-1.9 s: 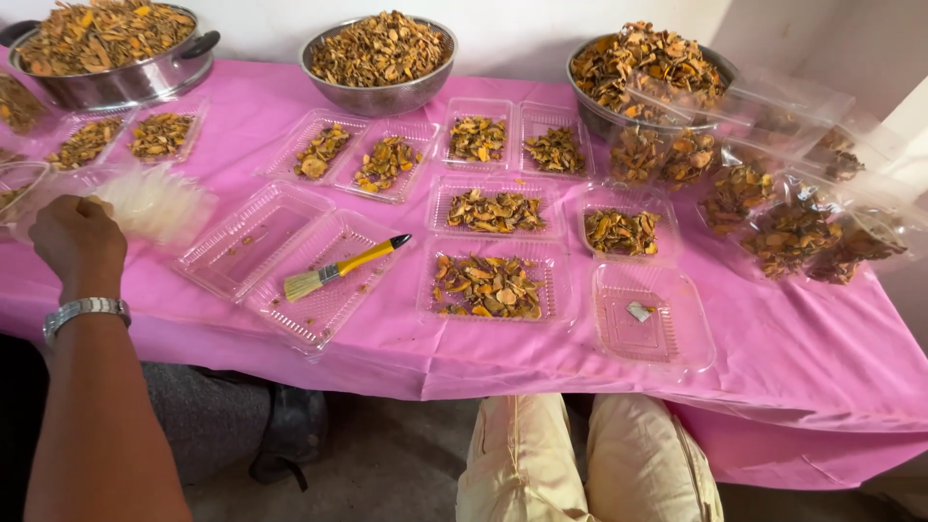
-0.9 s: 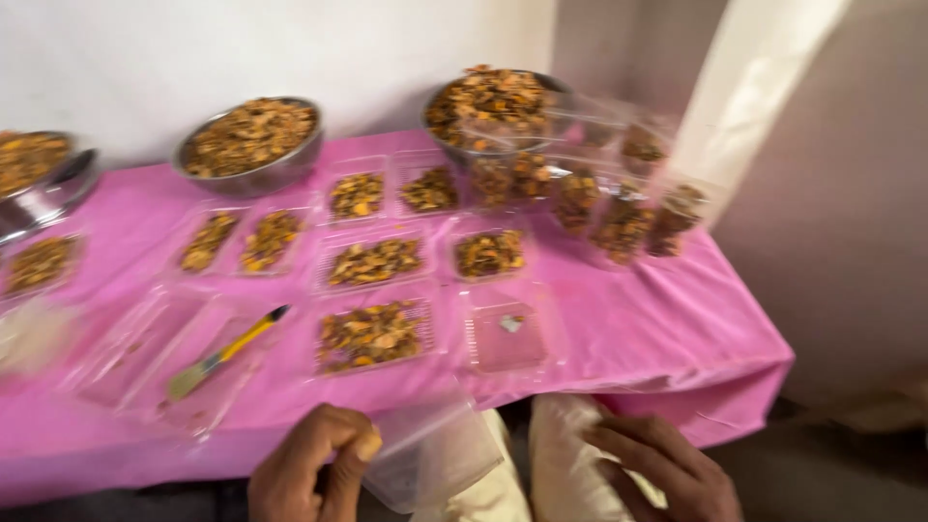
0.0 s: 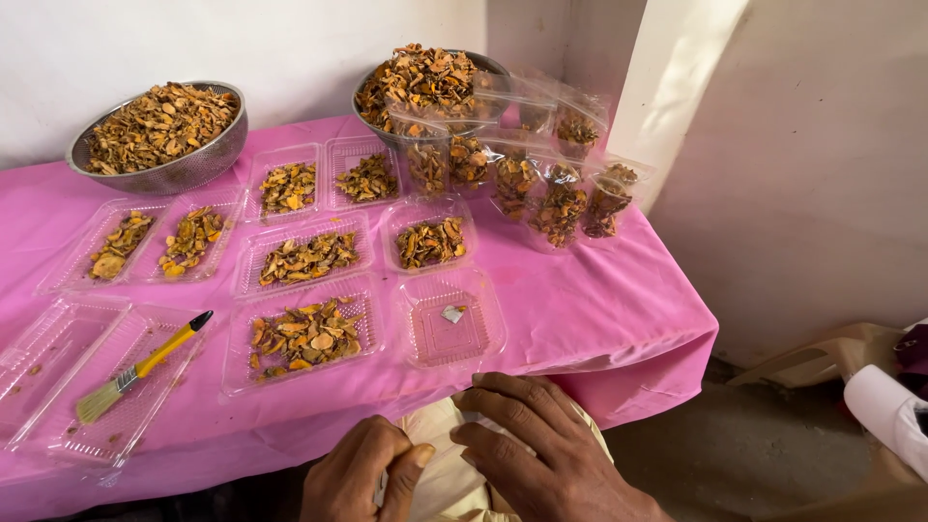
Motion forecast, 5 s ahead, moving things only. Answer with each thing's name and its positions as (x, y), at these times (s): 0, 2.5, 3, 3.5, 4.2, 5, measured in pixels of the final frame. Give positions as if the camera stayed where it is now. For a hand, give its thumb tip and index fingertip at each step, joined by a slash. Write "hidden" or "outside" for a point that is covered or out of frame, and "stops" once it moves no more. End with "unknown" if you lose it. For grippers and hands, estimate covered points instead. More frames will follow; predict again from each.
small clear zip bag: (435, 461) hidden (478, 489) (448, 489) (307, 383) (352, 151)
left hand: (425, 446)/(406, 471) (490, 493)/(513, 469) (478, 494)/(496, 469) (462, 484)/(472, 465) (349, 380)/(331, 336) (388, 158)/(379, 150)

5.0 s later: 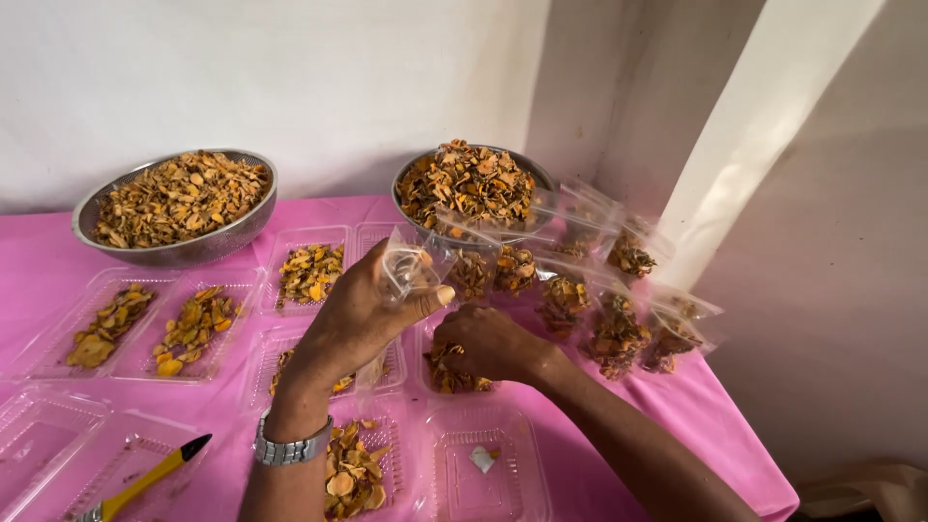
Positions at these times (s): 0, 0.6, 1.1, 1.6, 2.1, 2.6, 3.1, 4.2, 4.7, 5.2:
small clear zip bag: (406, 278) (397, 273) (408, 256) (409, 270) (411, 300) (414, 304) (421, 305) (391, 288) (395, 287) (412, 300)
pinch of dried turmeric slices: hidden hidden hidden hidden hidden hidden hidden hidden (468, 339) (467, 270)
left hand: (450, 295)/(432, 274) (435, 287)/(415, 265) (449, 259)/(410, 230) (449, 289)/(421, 254) (426, 323)/(399, 287) (429, 334)/(413, 281) (434, 328)/(418, 276) (424, 300)/(389, 261) (430, 300)/(396, 272) (445, 320)/(415, 282)
right hand: (441, 358)/(442, 351) (440, 338)/(432, 336) (443, 342)/(439, 333) (455, 330)/(450, 322) (459, 313)/(460, 302) (428, 289)/(427, 274) (436, 293)/(435, 283) (467, 372)/(438, 343) (464, 343)/(456, 346) (470, 270)/(463, 255)

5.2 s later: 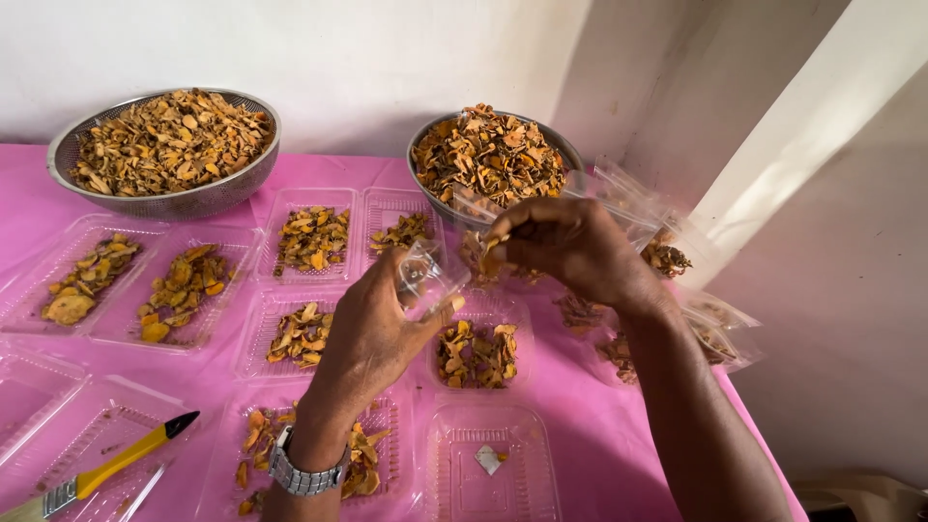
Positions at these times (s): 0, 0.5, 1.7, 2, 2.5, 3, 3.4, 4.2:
small clear zip bag: (426, 281) (440, 293) (443, 296) (423, 273) (426, 275) (429, 275) (440, 286) (446, 291)
pinch of dried turmeric slices: (492, 255) (458, 269) hidden hidden hidden hidden hidden hidden
left hand: (462, 307)/(431, 262) (479, 323)/(450, 286) (483, 321)/(451, 287) (467, 295)/(437, 260) (466, 294)/(437, 263) (467, 298)/(426, 247) (479, 317)/(427, 248) (493, 324)/(464, 244)
right hand: (496, 256)/(489, 238) (456, 267)/(448, 256) (476, 253)/(462, 235) (496, 331)/(465, 284) (515, 364)/(473, 329) (492, 347)/(487, 334) (503, 278)/(492, 270) (484, 270)/(444, 239)

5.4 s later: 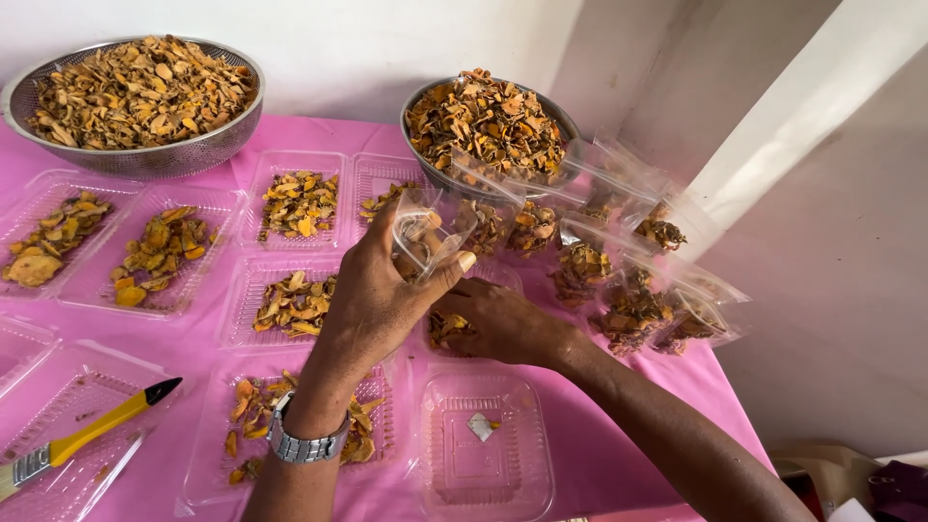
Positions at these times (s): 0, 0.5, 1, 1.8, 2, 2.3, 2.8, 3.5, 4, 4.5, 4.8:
small clear zip bag: (428, 238) (425, 238) (443, 249) (442, 251) (443, 248) (444, 247) (443, 247) (444, 248) (447, 249) (451, 258) (449, 261)
pinch of dried turmeric slices: hidden hidden hidden hidden hidden hidden hidden (497, 310) (522, 242) (492, 224) (477, 228)
left hand: (467, 263)/(413, 187) (467, 262)/(433, 216) (481, 282)/(451, 243) (481, 281)/(453, 223) (481, 275)/(453, 226) (483, 276)/(455, 227) (482, 274)/(453, 224) (480, 277)/(451, 229) (482, 277)/(455, 236) (489, 288)/(466, 245) (490, 291)/(471, 238)
right hand: (448, 343)/(426, 309) (464, 321)/(450, 304) (509, 239)/(505, 203) (515, 213)/(502, 196) (505, 309)/(484, 267) (496, 349)/(471, 302) (492, 338)/(474, 317) (497, 315)/(491, 313) (512, 258)/(507, 245) (501, 232)/(487, 218) (475, 251)/(455, 220)

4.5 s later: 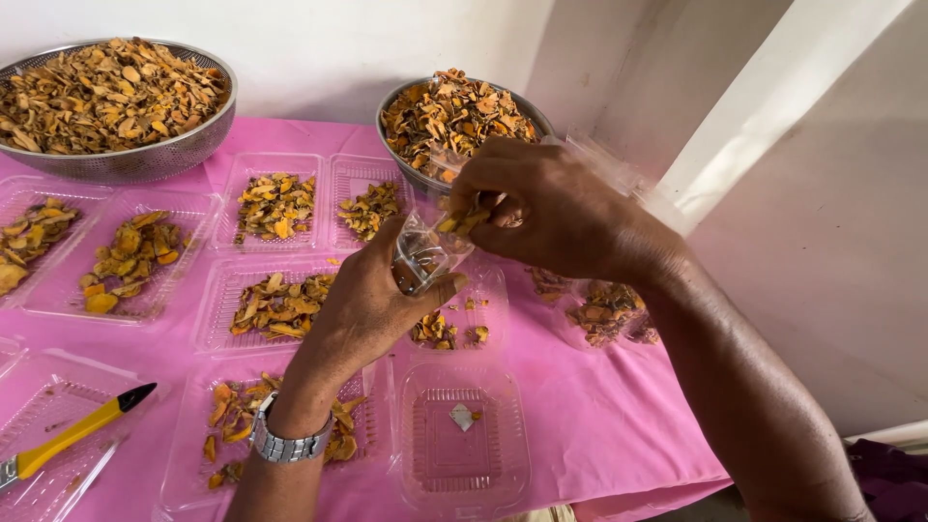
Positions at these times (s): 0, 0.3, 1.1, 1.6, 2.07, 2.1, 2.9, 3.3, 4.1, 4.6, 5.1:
left hand: (465, 282)/(441, 241) (465, 285)/(446, 234) (459, 269)/(433, 203) (461, 268)/(439, 211) (459, 267)/(428, 201) (459, 267)/(429, 203) (471, 281)/(419, 204) (473, 282)/(451, 233) (465, 265)/(441, 207) stops
right hand: (474, 226)/(459, 212) (448, 245)/(427, 215) (436, 335)/(409, 291) (426, 339)/(414, 323) (439, 321)/(444, 325) (440, 318)/(450, 324) (488, 203)/(474, 197) (448, 228)/(427, 215) (487, 310)/(471, 278) (480, 329)/(470, 311) (471, 320)/(479, 328)

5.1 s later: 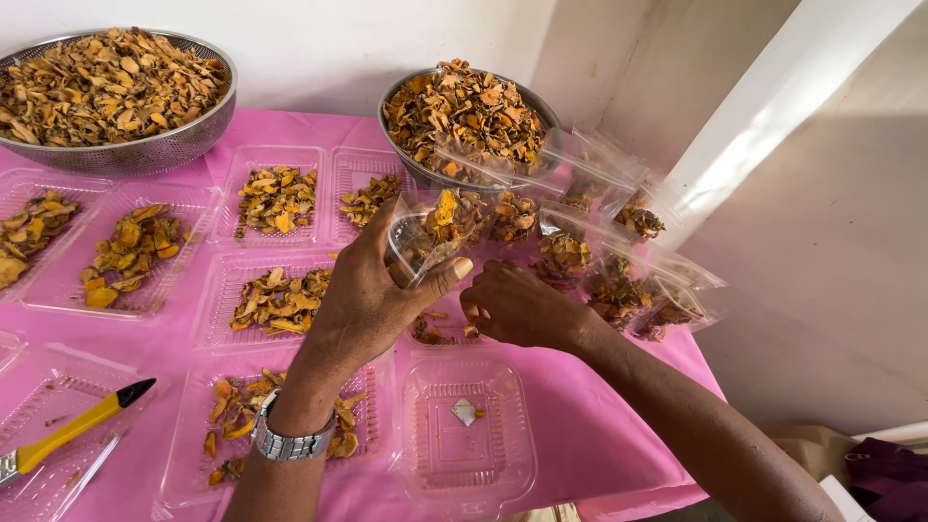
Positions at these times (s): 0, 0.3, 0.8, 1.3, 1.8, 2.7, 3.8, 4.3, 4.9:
left hand: (467, 264)/(442, 206) (465, 267)/(439, 204) (475, 282)/(419, 204) (457, 257)/(428, 212) (455, 253)/(424, 204) (459, 257)/(425, 206) (467, 264)/(437, 213) (474, 273)/(440, 247) (459, 258)/(423, 190)
right hand: (473, 317)/(481, 326) (484, 294)/(484, 299) (460, 216)/(458, 216) (459, 289)/(464, 271) (427, 341)/(405, 303) (426, 336)/(430, 336) (473, 252)/(477, 247) (441, 220)/(440, 209) (482, 304)/(471, 289)

